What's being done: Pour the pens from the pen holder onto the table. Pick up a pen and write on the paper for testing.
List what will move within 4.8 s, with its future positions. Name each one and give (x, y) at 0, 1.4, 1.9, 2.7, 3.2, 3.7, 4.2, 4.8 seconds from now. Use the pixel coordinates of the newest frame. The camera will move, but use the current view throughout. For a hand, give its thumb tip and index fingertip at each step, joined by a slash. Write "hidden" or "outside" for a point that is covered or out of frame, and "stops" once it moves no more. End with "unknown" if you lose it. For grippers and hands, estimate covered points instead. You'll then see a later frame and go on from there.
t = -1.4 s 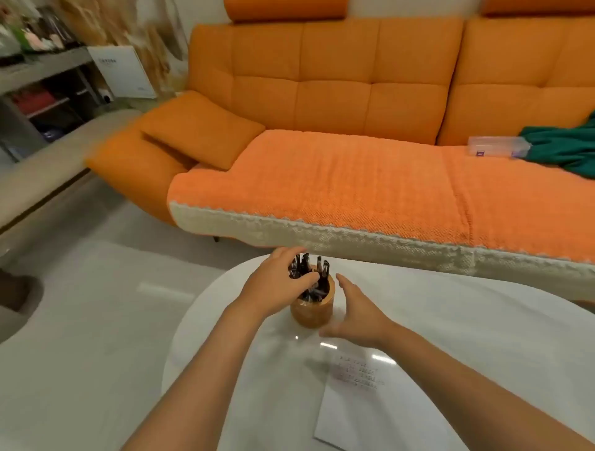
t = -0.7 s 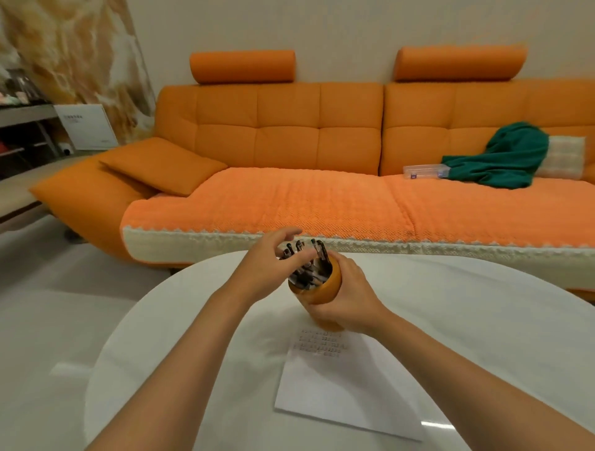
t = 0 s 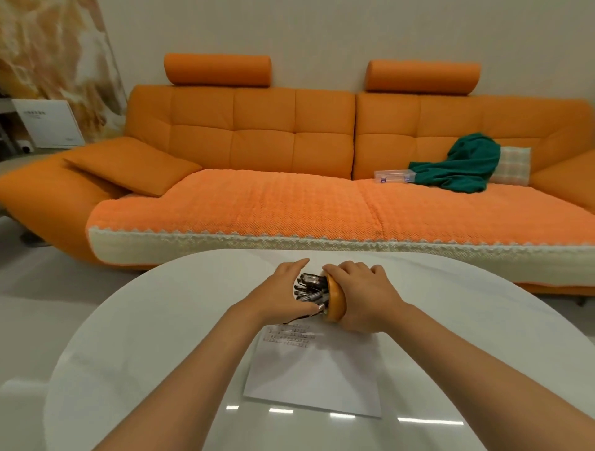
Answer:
wooden pen holder: (338, 298) (443, 287) (471, 299) (348, 260) (249, 262) (239, 266) stops
bunch of pens: (311, 291) (364, 311) (341, 316) (337, 319) (337, 319) (337, 319) (337, 319) (331, 301)
left hand: (319, 305)/(310, 255) (365, 329)/(360, 288) (409, 314)/(417, 314) (322, 244)/(325, 235) (226, 242)/(229, 228) (219, 246)/(218, 239) (271, 268)/(272, 264) (321, 313)/(324, 285)
right hand: (322, 315)/(323, 265) (451, 308)/(422, 272) (483, 322)/(456, 276) (332, 280)/(351, 229) (236, 275)/(251, 236) (227, 278)/(249, 235) (299, 295)/(290, 276) (329, 319)/(319, 285)

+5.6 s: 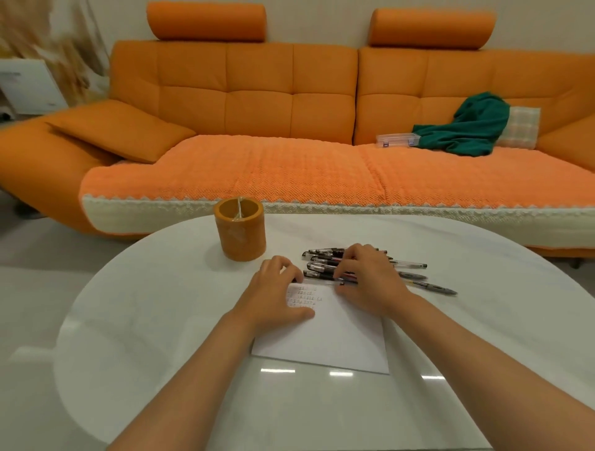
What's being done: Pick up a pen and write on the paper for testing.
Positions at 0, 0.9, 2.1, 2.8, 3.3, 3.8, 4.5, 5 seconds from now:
bunch of pens: (339, 265) (350, 268) (319, 256) (322, 254) (281, 263) (213, 293) (219, 296) (210, 298)
left hand: (316, 311)/(305, 279) (318, 284)/(317, 244) (325, 276)/(313, 245) (315, 266)/(312, 254) (272, 278)/(275, 266) (217, 308)/(207, 282) (234, 322)/(210, 272) (213, 308)/(193, 269)
right hand: (337, 288)/(334, 278) (381, 279)/(386, 249) (326, 274)/(320, 229) (330, 259)/(325, 249) (295, 264)/(285, 257) (217, 305)/(212, 270) (259, 305)/(252, 261) (250, 292)/(238, 281)

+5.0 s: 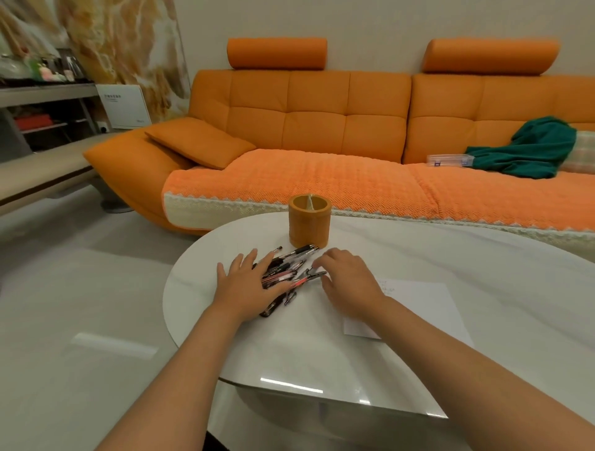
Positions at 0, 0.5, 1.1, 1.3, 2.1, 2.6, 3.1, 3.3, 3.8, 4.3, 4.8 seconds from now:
grey-grip retractable pen: hidden (301, 273) (369, 261) (374, 259) (409, 230) (403, 274) (387, 285) stops
left hand: (291, 279)/(272, 248) (286, 286)/(272, 256) (325, 262)/(323, 245) (359, 289)/(361, 270) (366, 311)/(361, 277) (358, 309)/(355, 283) stops
right hand: (322, 270)/(311, 261) (311, 267)/(301, 266) (363, 263)/(377, 280) (382, 266)/(371, 260) (396, 237)/(386, 234) (375, 278)/(373, 280) (359, 298)/(366, 298) stops

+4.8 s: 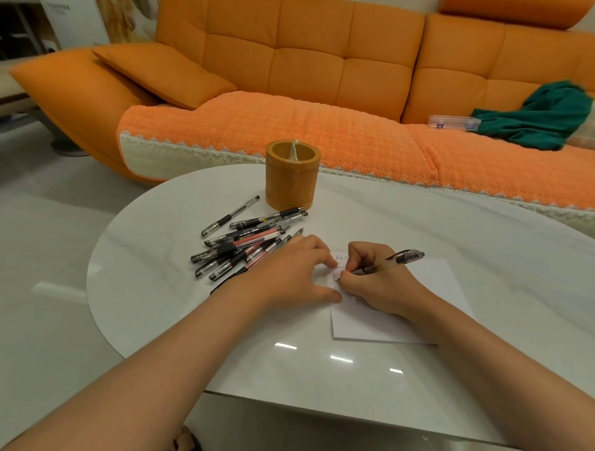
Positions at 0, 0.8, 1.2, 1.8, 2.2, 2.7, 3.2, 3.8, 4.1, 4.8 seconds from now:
grey-grip retractable pen: (380, 265) (380, 268) (403, 243) (365, 248) (345, 223) (350, 214) (363, 216) stops
grey-grip retractable pen: hidden hidden hidden (291, 241) (291, 244) (298, 242) (308, 235) (356, 260) (372, 261) (395, 238)
left hand: (342, 294)/(341, 261) (342, 296)/(341, 261) (340, 294)/(341, 259) (290, 248)/(293, 232) (282, 247)/(282, 243) (282, 246)/(293, 239) (302, 230)/(304, 220) (346, 238)/(348, 251) (338, 268)/(348, 254) (344, 296)/(346, 257)
right hand: (344, 277)/(356, 278) (345, 280)/(356, 280) (366, 227)/(358, 241) (341, 241)/(380, 259) (353, 208)/(352, 216) (359, 218)/(346, 204) (318, 235)/(300, 228) (344, 265)/(370, 270) (349, 265)/(383, 274) (382, 210)/(354, 239)

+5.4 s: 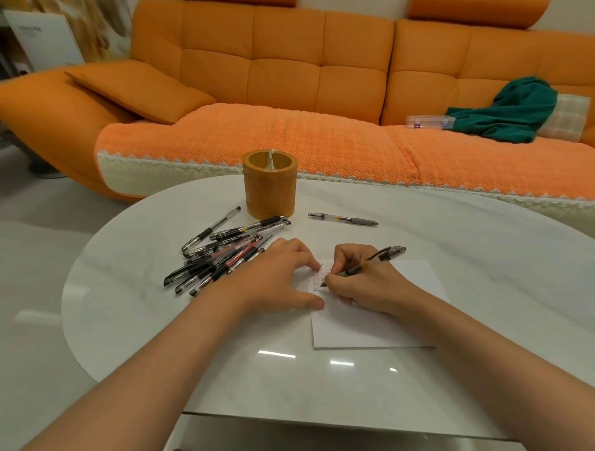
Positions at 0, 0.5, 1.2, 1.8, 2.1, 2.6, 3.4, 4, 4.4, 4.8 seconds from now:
grey-grip retractable pen: (363, 266) (362, 271) (363, 272) (364, 269) (362, 272) (372, 259) (377, 231) (360, 272) stops
right hand: (331, 281)/(338, 280) (326, 281)/(337, 282) (326, 283)/(337, 284) (327, 280)/(340, 284) (325, 284)/(337, 286) (330, 269)/(339, 271) (372, 198)/(344, 234) (325, 284)/(336, 287) stops

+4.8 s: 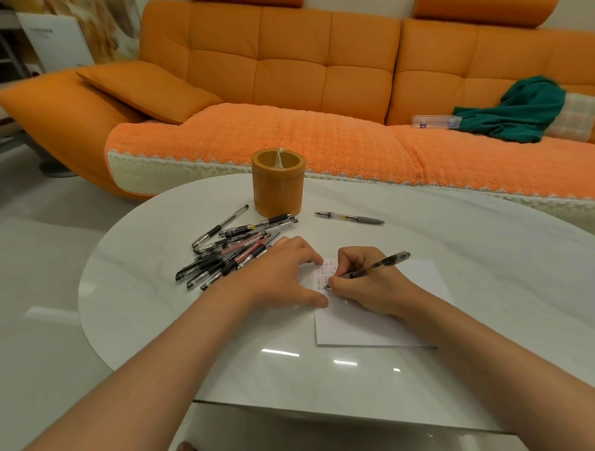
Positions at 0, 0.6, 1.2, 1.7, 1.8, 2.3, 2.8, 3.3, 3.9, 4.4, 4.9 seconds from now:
grey-grip retractable pen: (368, 270) (372, 254) (326, 251) (323, 225) (323, 227) (334, 229) stops
black-grip gel pen: hidden hidden (263, 255) (272, 256) (272, 256) (271, 263) (309, 244) (354, 252) (378, 260) (350, 268) (378, 260)
pen cap: hidden hidden hidden hidden hidden hidden hidden (333, 254) (324, 256) (306, 261) (311, 264)
left hand: (329, 300)/(327, 256) (330, 296)/(327, 259) (264, 254)/(264, 243) (270, 256)/(273, 247) (269, 257)/(275, 244) (253, 260)/(264, 256) (299, 247)/(290, 255) (343, 255)/(345, 251) (330, 259)/(332, 255) (301, 257)/(310, 247) (329, 293)/(332, 257)
right hand: (330, 281)/(343, 282) (341, 247)/(335, 246) (308, 248)/(343, 257) (329, 222)/(321, 217) (327, 224)/(320, 217) (281, 255)/(274, 251) (335, 247)/(327, 238) (365, 254)/(350, 250) (334, 254)/(338, 257) (357, 250)/(333, 239) (340, 270)/(342, 264)

